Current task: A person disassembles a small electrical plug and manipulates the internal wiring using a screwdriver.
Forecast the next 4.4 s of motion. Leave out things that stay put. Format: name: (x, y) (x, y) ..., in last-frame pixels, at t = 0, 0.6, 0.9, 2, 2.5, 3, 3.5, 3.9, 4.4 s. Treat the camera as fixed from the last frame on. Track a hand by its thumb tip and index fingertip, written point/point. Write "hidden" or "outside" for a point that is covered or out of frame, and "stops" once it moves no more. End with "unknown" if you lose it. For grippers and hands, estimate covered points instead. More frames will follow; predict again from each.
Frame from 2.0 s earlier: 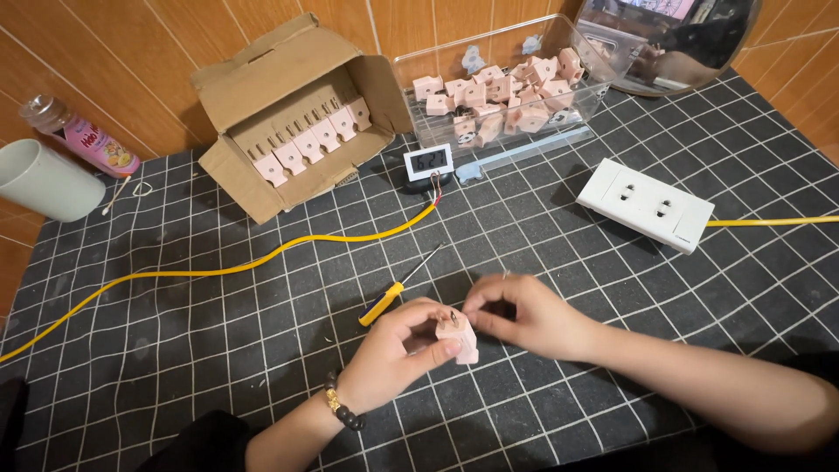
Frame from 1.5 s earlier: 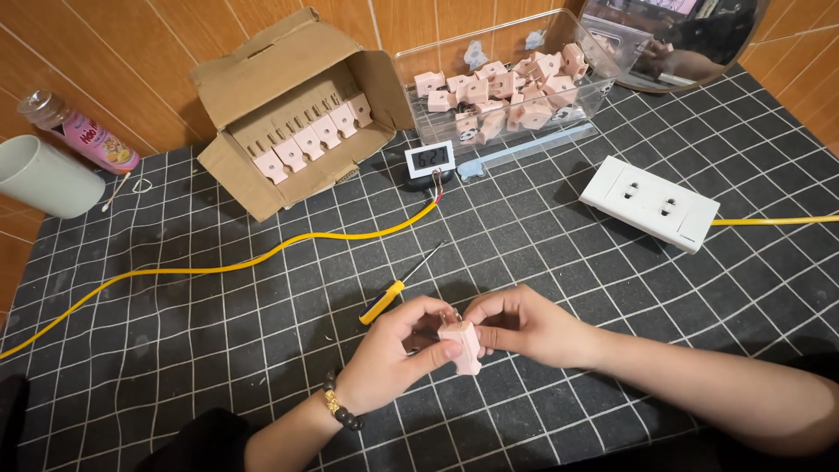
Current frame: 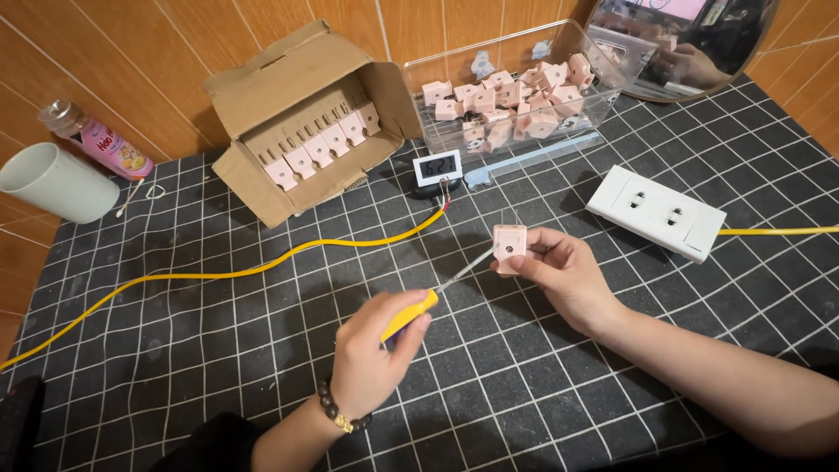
yellow and blue screwdriver: (422, 304) (431, 313) (430, 307) (425, 307) (430, 318) (436, 317) (438, 310) (429, 307) (429, 314)
left hand: (426, 318)/(426, 295) (433, 327)/(432, 303) (435, 318)/(442, 302) (432, 323)/(427, 291) (429, 330)/(431, 302) (434, 325)/(448, 307) (433, 321)/(442, 303) (433, 326)/(431, 297) (427, 329)/(431, 306)
right hand: (511, 262)/(505, 248) (508, 274)/(506, 256) (502, 276)/(503, 260) (515, 264)/(509, 240) (511, 274)/(508, 252) (504, 278)/(513, 265) (509, 272)/(520, 256) (512, 268)/(508, 242) (511, 275)/(516, 257)

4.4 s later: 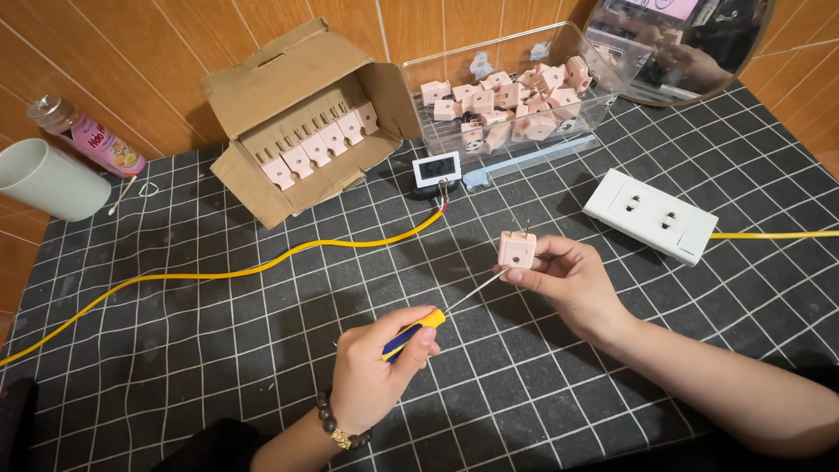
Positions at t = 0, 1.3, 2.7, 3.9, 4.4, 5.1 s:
pink electrical plug: (516, 252) (495, 265) (495, 268) (506, 262) (502, 277) (508, 262)
left hand: (429, 336)/(432, 312) (440, 338)/(437, 314) (439, 332)/(439, 319) (442, 336)/(444, 312) (438, 335)/(446, 329) (439, 340)/(452, 315)
right hand: (511, 280)/(516, 262) (493, 290)/(495, 269) (491, 290)/(494, 272) (505, 282)/(508, 267) (501, 302)/(502, 276) (508, 293)/(509, 275)

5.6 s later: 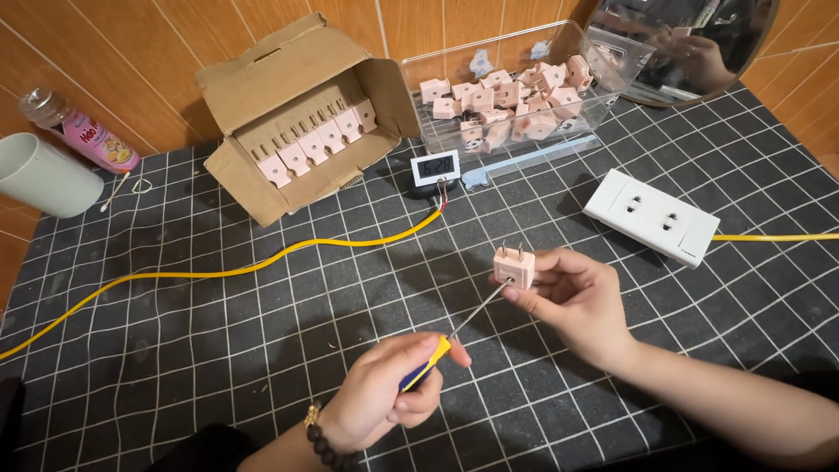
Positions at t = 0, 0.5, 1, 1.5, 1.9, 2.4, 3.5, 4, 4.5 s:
pink electrical plug: (513, 269) (504, 276) (516, 251) (455, 308) hidden hidden (256, 134) stops
yellow and blue screwdriver: (439, 349) (436, 337) (431, 312) (424, 318) stops
left hand: (435, 337)/(468, 366) (444, 345)/(444, 326) (437, 318)/(432, 301) (443, 318)/(445, 296) (285, 150)/(277, 145) (292, 156)/(279, 163) (239, 131)/(215, 93) (245, 129)/(220, 103) (555, 99)/(514, 140)
right hand: (509, 301)/(517, 273) (504, 299)/(506, 281) (508, 272)/(516, 258) (483, 366)/(467, 321) (481, 368)/(468, 350) (482, 370)/(469, 360) (480, 370)/(468, 362) (481, 370)/(469, 364) (486, 370)/(477, 366)

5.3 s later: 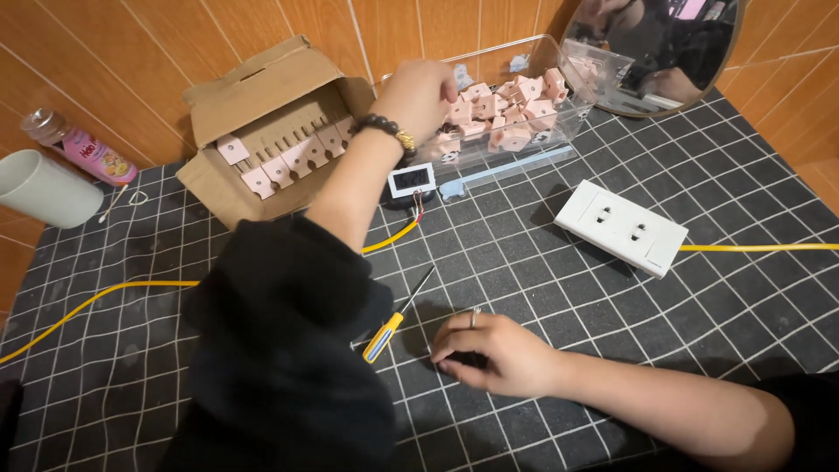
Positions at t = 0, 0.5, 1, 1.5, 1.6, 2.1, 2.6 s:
left hand: (442, 94)/(457, 110) (500, 128)/(449, 159) (494, 114)/(455, 131) (494, 116)/(446, 160) (495, 117)/(446, 155) (431, 120)/(420, 145) (475, 244)/(473, 222)
right hand: (440, 370)/(431, 364) (443, 371)/(435, 367) (446, 369)/(442, 364) (447, 369)/(442, 361) (447, 368)/(444, 360) (447, 342)/(442, 338) (440, 349)/(438, 345)

